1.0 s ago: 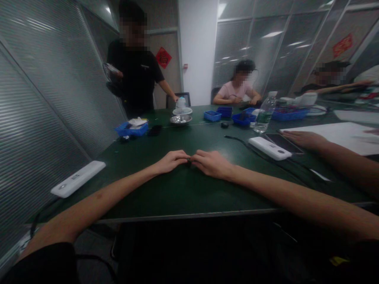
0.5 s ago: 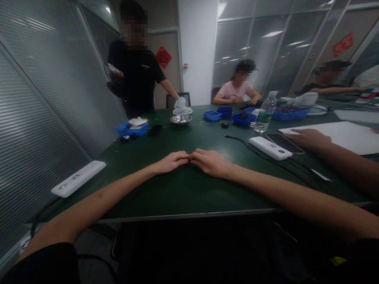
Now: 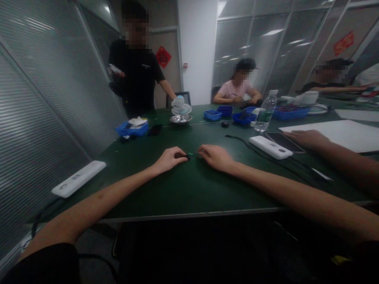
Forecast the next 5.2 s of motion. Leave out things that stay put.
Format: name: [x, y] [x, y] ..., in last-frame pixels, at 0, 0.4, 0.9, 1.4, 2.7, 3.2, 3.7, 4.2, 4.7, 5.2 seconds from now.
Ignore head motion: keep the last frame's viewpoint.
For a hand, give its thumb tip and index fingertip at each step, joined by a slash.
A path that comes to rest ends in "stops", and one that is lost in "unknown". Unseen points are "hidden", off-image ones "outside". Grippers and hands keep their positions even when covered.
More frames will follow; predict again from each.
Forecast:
small black plastic part: [185, 157] [189, 158] [164, 144] [146, 142] [146, 142] [146, 142] [146, 142] [178, 153] [184, 157] [187, 161]
thin metal tweezers: [196, 153] [197, 154] [198, 154] [198, 154] [198, 153] [197, 154] [198, 154] [196, 158] [193, 157] [192, 161]
left hand: [187, 159]/[187, 157] [188, 161]/[193, 159] [164, 146]/[167, 143] [146, 143]/[148, 140] [146, 141]/[146, 138] [146, 142]/[146, 142] [147, 143]/[147, 142] [177, 154]/[178, 152] [185, 160]/[187, 158] [187, 165]/[190, 162]
right hand: [201, 154]/[199, 153] [201, 154]/[199, 154] [201, 155]/[199, 154] [201, 155]/[200, 155] [201, 156]/[199, 155] [201, 156]/[199, 155] [201, 156]/[199, 155] [199, 161]/[197, 157] [198, 162]/[196, 158] [196, 164]/[194, 161]

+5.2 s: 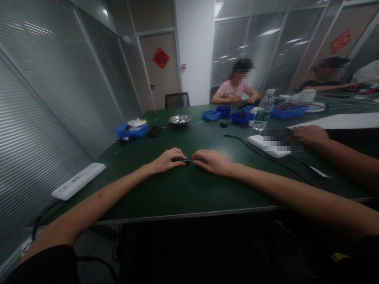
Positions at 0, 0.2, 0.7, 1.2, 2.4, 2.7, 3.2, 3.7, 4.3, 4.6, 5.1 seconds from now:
small black plastic part: [186, 162] [187, 164] [179, 151] [149, 143] [146, 143] [146, 143] [146, 143] [146, 143] [146, 143] [152, 142] [182, 158]
left hand: [185, 165]/[189, 162] [189, 168]/[190, 168] [179, 152]/[181, 151] [149, 143]/[149, 142] [139, 147]/[143, 143] [138, 145]/[140, 144] [143, 140]/[144, 138] [144, 140]/[145, 138] [146, 143]/[146, 141] [151, 143]/[151, 141] [183, 160]/[185, 157]

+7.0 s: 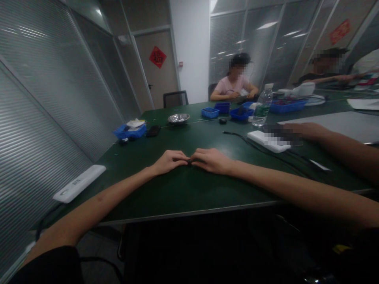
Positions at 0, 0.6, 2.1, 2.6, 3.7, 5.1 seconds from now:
small black plastic part: [188, 163] [188, 163] [172, 150] [133, 145] hidden hidden
left hand: [187, 164]/[191, 162] [191, 166]/[194, 164] [173, 153]/[175, 151] [135, 146]/[134, 144] [128, 146]/[127, 144] unknown

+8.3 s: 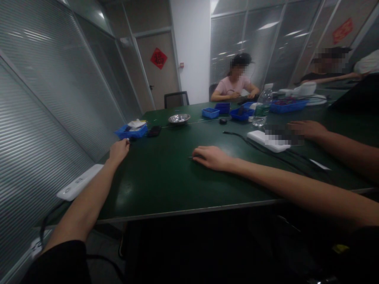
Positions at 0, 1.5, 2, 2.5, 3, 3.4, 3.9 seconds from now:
small black plastic part: hidden [145, 143] [182, 156] [188, 161] [184, 155] [185, 158] [185, 158]
left hand: [129, 145]/[129, 144] [146, 144]/[147, 144] [180, 159]/[184, 157] [186, 164]/[189, 161] [183, 159]/[186, 155] stops

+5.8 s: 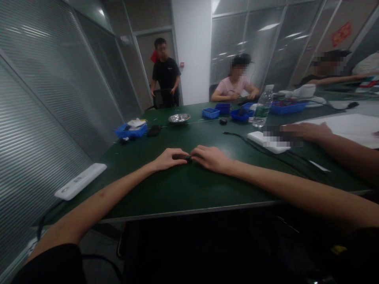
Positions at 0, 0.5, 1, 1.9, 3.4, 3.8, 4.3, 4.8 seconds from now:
right hand: [194, 159]/[192, 156] [194, 158]/[192, 155] [194, 159]/[193, 156] [194, 160]/[193, 158] [197, 160]/[196, 159] [200, 155]/[201, 155] stops

